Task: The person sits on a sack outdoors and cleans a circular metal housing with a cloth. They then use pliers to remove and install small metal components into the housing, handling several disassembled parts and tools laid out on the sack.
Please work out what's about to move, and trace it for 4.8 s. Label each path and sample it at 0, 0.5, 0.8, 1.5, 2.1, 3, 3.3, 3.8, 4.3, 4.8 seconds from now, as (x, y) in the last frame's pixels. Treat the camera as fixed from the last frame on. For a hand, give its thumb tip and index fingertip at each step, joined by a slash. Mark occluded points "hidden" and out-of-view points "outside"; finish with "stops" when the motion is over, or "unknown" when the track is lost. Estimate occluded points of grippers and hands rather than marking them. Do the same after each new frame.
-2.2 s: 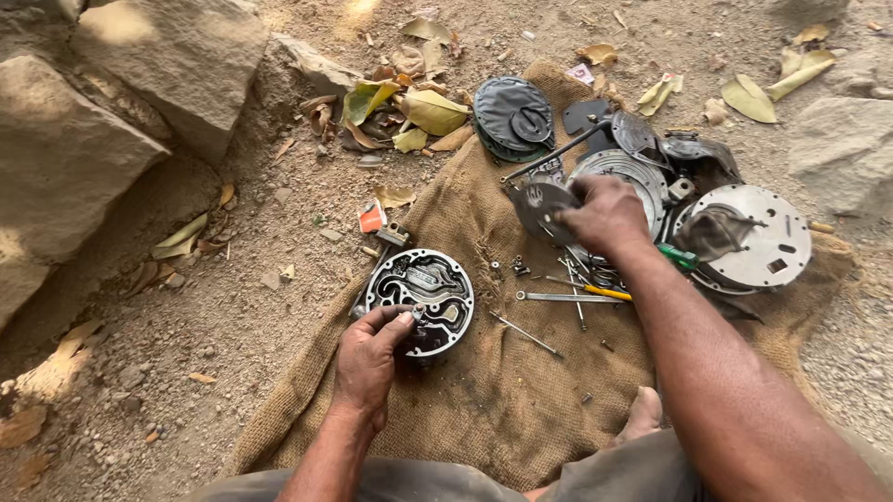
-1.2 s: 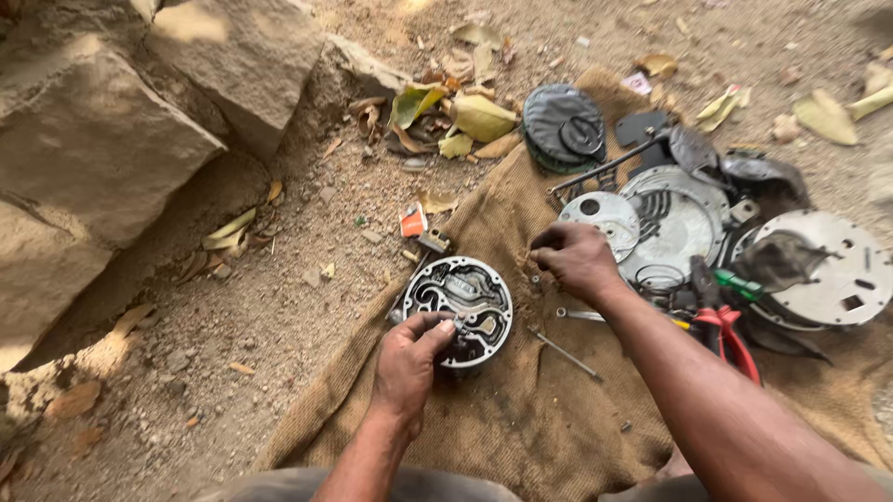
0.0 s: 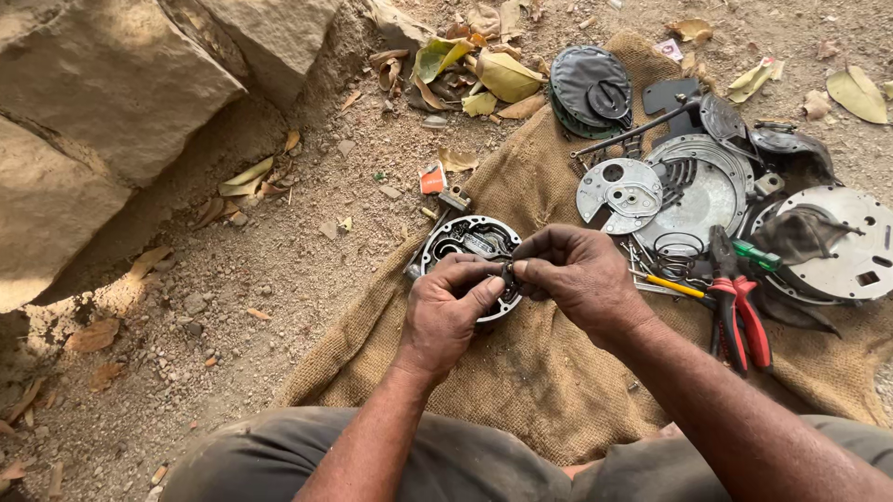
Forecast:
small dark metal lever assembly: (505, 273) (504, 277) (500, 276) (504, 281) (500, 279) (499, 274) (497, 273) (497, 273) (402, 259) (409, 275)
left hand: (502, 282)/(510, 271) (500, 288)/(505, 276) (491, 280)/(499, 275) (496, 283)/(502, 278) (498, 285)/(502, 276) (492, 274)/(498, 276) (491, 272)/(495, 275) (492, 273)/(493, 274) (390, 247)/(397, 252) (396, 266)/(403, 271)
right hand: (520, 266)/(516, 261) (514, 272)/(512, 268) (519, 269)/(507, 262) (519, 270)/(520, 268) (511, 281)/(511, 275) (506, 281)/(508, 271) (508, 278)/(500, 267) (509, 272)/(506, 268) (559, 314)/(556, 314) (540, 281)/(530, 252)

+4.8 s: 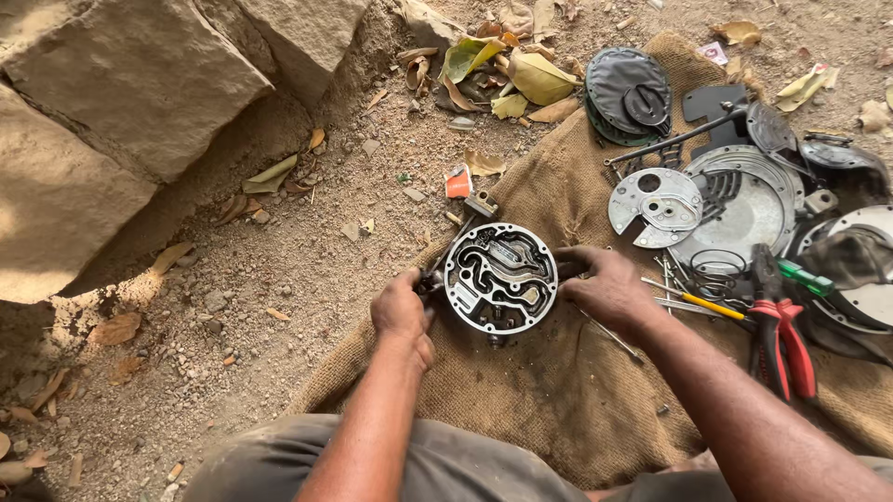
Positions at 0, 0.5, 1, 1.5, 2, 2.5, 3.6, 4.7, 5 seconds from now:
round metal housing with maze-like channels: (501, 279) (504, 285) (542, 252) (525, 308) (497, 231) (532, 212) stops
small dark metal lever assembly: (426, 283) (429, 274) (439, 261) (398, 249) (398, 235) (419, 232) (483, 262) (566, 288) (565, 290)
left hand: (413, 274)/(420, 279) (415, 267)/(424, 267) (404, 235)/(423, 241) (373, 239)/(385, 237) (376, 230)/(386, 224) (395, 228)/(403, 224) (473, 245)/(482, 251) (564, 309)/(555, 283) (562, 312)/(554, 287)
right hand: (564, 294)/(553, 262) (555, 288)/(558, 262) (613, 273)/(617, 199) (548, 357)/(519, 336) (529, 227)/(511, 177) (558, 203)/(574, 171) (517, 291)/(522, 292) (597, 280)/(586, 263) (594, 281)/(583, 266)

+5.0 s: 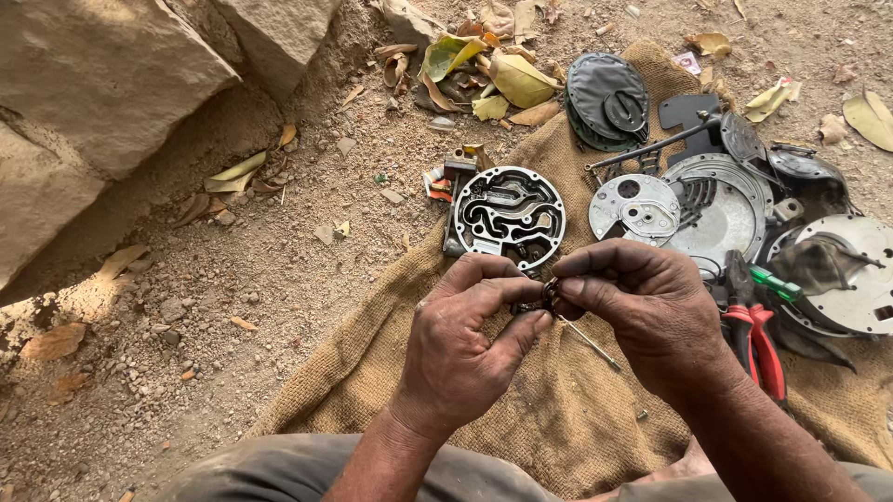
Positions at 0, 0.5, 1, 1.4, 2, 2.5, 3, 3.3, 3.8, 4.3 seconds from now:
small dark metal lever assembly: (547, 296) (543, 297) (543, 293) (539, 291) (490, 279) (498, 282) (521, 280) (527, 284) (536, 296) (531, 297)
left hand: (546, 319)/(537, 292) (549, 318)/(539, 292) (546, 316)/(536, 287) (542, 310)/(533, 286) (468, 265)/(478, 261) (474, 256)/(488, 255) (498, 270)/(511, 271) (508, 277)/(519, 273) (526, 288)/(534, 290) (520, 285)/(528, 291)
right hand: (575, 286)/(563, 270) (569, 284)/(557, 269) (571, 292)/(557, 273) (563, 295)/(551, 272) (574, 278)/(559, 262) (570, 275)/(559, 260) (568, 264)/(552, 256) (569, 264)/(556, 256) (563, 273)/(550, 270) (566, 276)/(542, 269)

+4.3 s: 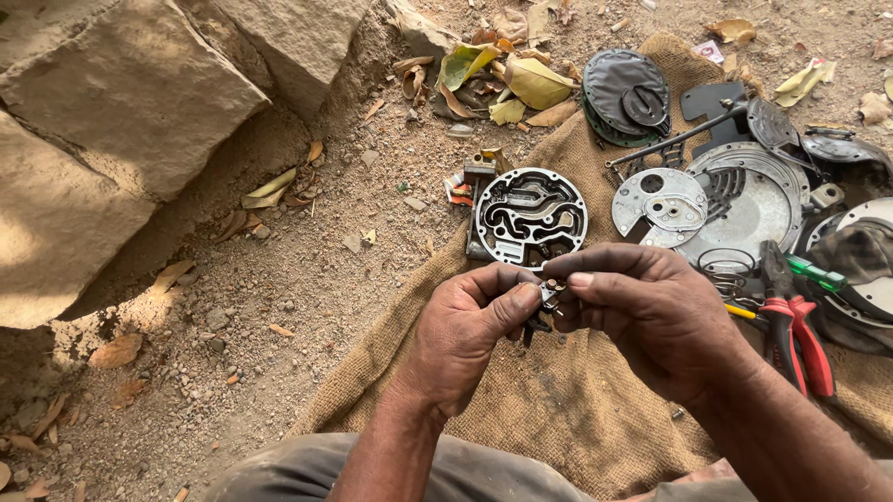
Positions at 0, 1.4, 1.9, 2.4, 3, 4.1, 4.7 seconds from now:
red and black pliers: (786, 305) (786, 305) (786, 305) (786, 305) (793, 321) (667, 274) (677, 250)
small dark metal lever assembly: (547, 298) (542, 285) (537, 283) (540, 275) (525, 264) (509, 264) (512, 267)
left hand: (534, 287)/(543, 293) (533, 291)/(531, 289) (530, 294)/(530, 283) (535, 286)/(531, 272) (517, 277)/(514, 262) stops
right hand: (581, 277)/(558, 271) (572, 274)/(553, 259) (559, 285)/(549, 258) (556, 277)/(548, 247) (717, 315)/(749, 290) (689, 333)/(673, 316) (674, 327)/(655, 294)

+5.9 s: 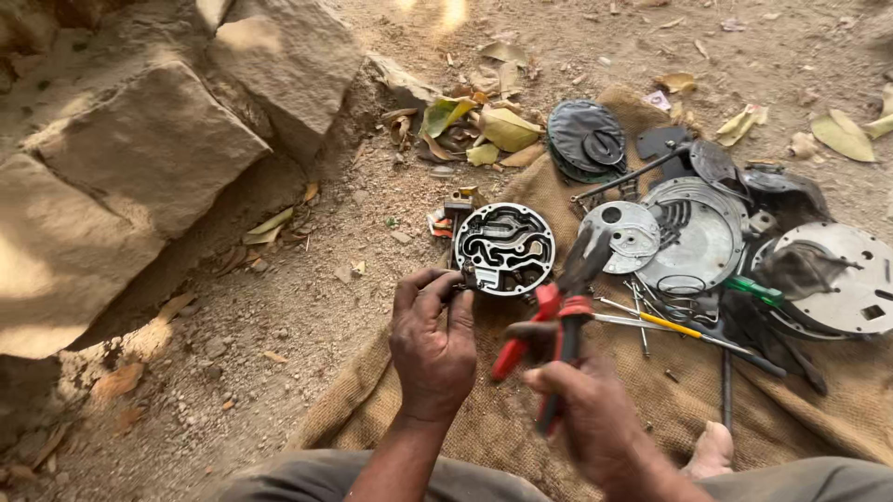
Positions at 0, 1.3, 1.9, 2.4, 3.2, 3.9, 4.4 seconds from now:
red and black pliers: (564, 300) (575, 301) (575, 300) (576, 300) (581, 305) (576, 310) (571, 323)
small dark metal lever assembly: (465, 282) (493, 304) (494, 302) (494, 301) (499, 307) (498, 313) (499, 326)
left hand: (465, 292)/(461, 282) (488, 314)/(490, 298) (490, 314)/(490, 297) (490, 314)/(490, 295) (494, 318)/(494, 303) (491, 323)/(494, 311) (491, 331)/(495, 323)
right hand: (535, 375)/(525, 354) (596, 334)/(608, 302) (595, 339)/(606, 302) (609, 342)/(605, 301) (605, 342)/(604, 307) (610, 344)/(601, 312) (622, 346)/(605, 320)

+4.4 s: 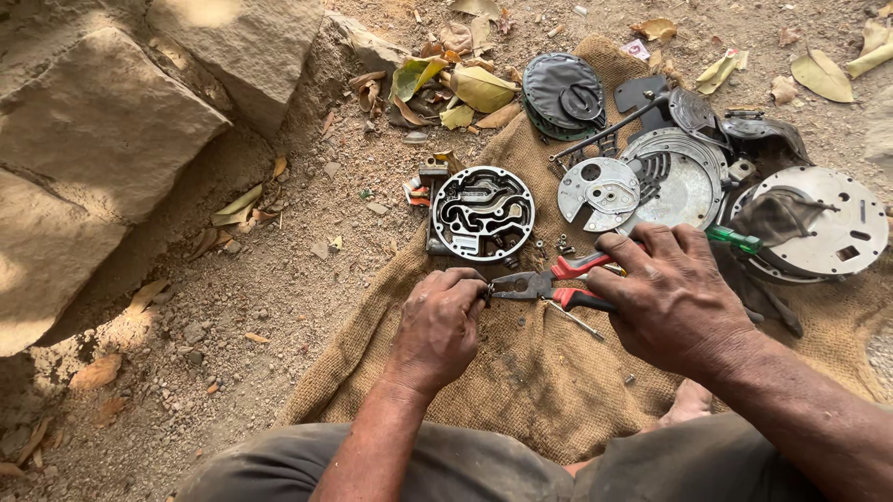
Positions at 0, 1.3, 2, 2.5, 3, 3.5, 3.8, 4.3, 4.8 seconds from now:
red and black pliers: (558, 283) (597, 288) (680, 328) stops
small dark metal lever assembly: (486, 291) (490, 296) (567, 273) (570, 291) (554, 291) (550, 294) (550, 296) (538, 303) (534, 300)
left hand: (478, 296)/(482, 288) (481, 301)/(490, 287) (560, 289)/(565, 276) (573, 300)/(571, 275) (546, 293)/(545, 282) (545, 304)/(543, 278) (546, 306)/(549, 279) (532, 316)/(529, 292) (527, 311)/(522, 290)
right hand: (610, 303)/(593, 278) (596, 308)/(606, 283) (579, 276)/(556, 270) (585, 276)/(554, 286) (573, 310)/(527, 289) (563, 322)/(523, 288) (554, 324)/(524, 281) (536, 337)/(517, 285) (534, 332)/(514, 282)

